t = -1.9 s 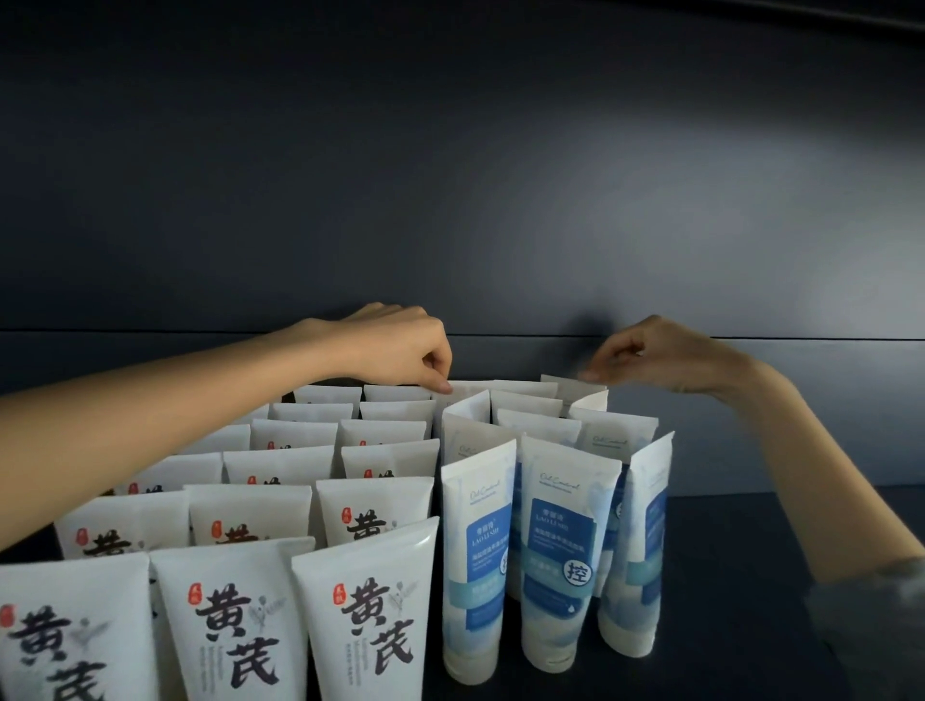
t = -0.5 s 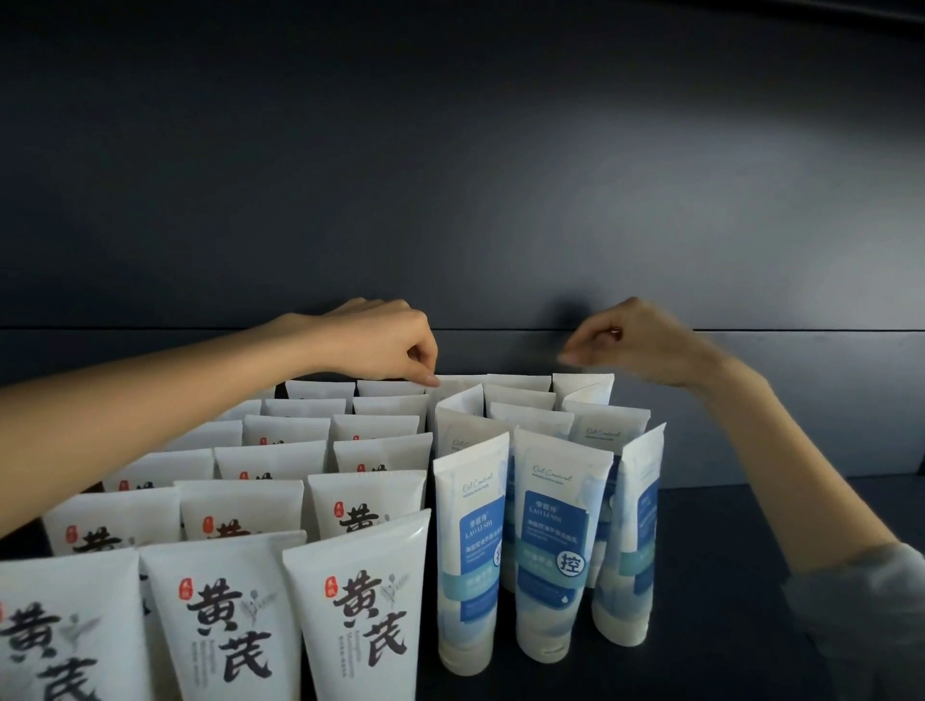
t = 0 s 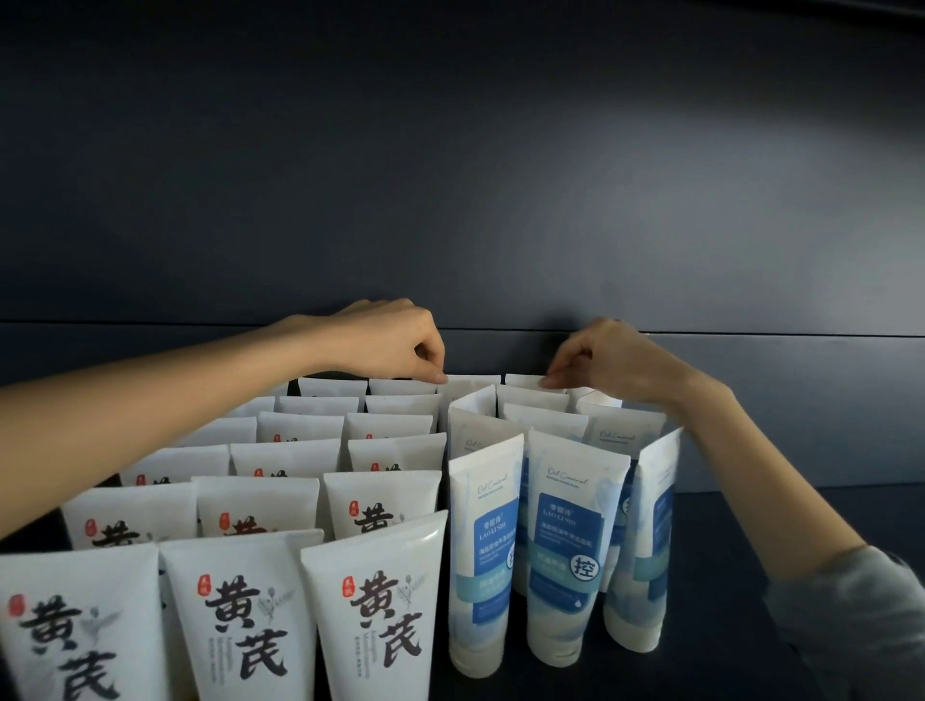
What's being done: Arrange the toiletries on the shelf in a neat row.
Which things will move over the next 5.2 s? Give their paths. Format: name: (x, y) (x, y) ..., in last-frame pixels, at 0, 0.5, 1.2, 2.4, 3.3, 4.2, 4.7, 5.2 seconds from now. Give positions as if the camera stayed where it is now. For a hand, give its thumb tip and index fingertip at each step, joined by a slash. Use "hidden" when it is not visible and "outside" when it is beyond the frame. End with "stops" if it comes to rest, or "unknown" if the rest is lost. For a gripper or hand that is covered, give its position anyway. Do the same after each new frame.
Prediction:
blue and white cleanser tube: (600, 399) (600, 399) (600, 399) (600, 399) (602, 398) (617, 400) (619, 398) (631, 404)
left hand: (450, 374)/(435, 384) (475, 356)/(450, 363) (479, 394)/(461, 400) (482, 392)/(464, 396) (525, 392)/(520, 392) (534, 394)/(522, 396) (539, 391)/(529, 394) (515, 380)/(509, 384)
right hand: (540, 384)/(543, 383) (536, 369)/(539, 368) (537, 392)/(542, 398) (558, 383)/(558, 387) (612, 397)/(622, 400) (624, 399)/(629, 399) (628, 398)/(630, 398) (558, 393)/(550, 395)

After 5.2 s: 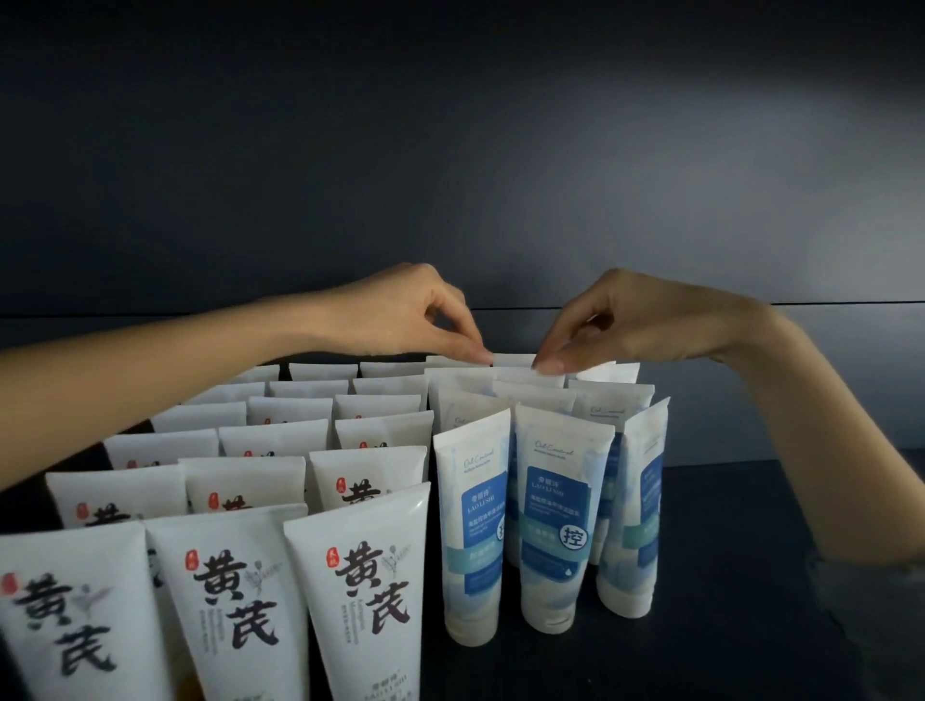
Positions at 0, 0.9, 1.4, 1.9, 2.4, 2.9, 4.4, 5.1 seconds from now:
blue and white cleanser tube: (535, 396) (540, 395) (543, 396) (545, 396) (545, 396) (544, 394) (568, 396) (568, 396)
blue and white cleanser tube: (610, 403) (610, 403) (610, 403) (611, 398) (629, 398) (641, 393) stops
left hand: (497, 354)/(494, 360) (461, 399)/(436, 402) (461, 395)/(439, 398) (463, 398)/(446, 400) (468, 398)/(452, 399) (466, 393)/(454, 398) (473, 395)/(460, 397) (464, 396)/(450, 399)
right hand: (541, 367)/(535, 370) (539, 397)/(558, 401) (559, 382)/(556, 375) (610, 393)/(632, 397) (642, 395)/(648, 395) (533, 390)/(548, 395) (580, 346)/(581, 354) (592, 369)/(608, 376)

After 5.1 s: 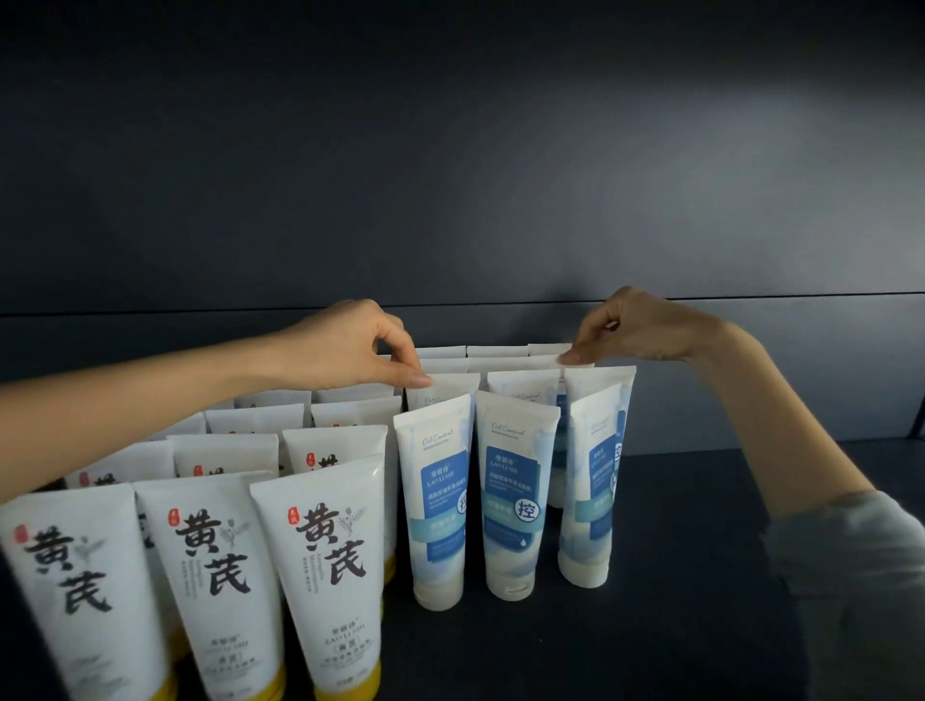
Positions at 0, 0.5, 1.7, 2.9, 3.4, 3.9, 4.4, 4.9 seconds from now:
blue and white cleanser tube: (435, 500) (435, 500) (438, 496) (439, 484) (440, 480) (446, 484) stops
blue and white cleanser tube: (513, 496) (513, 496) (517, 494) (529, 484) stops
blue and white cleanser tube: (591, 487) (591, 487) (591, 487) (594, 472) (612, 475) stops
left hand: (433, 384)/(422, 387) (418, 351)/(411, 359) (448, 410)/(425, 411) (448, 397)/(430, 400) (446, 395)/(429, 396) (456, 398)/(438, 398) stops
right hand: (558, 360)/(574, 366) (560, 364)/(573, 375) (523, 393)/(530, 404) (601, 393)/(618, 400) (616, 389)/(610, 391) (523, 387)/(535, 389) (529, 389)/(542, 392) (530, 392)/(546, 396)

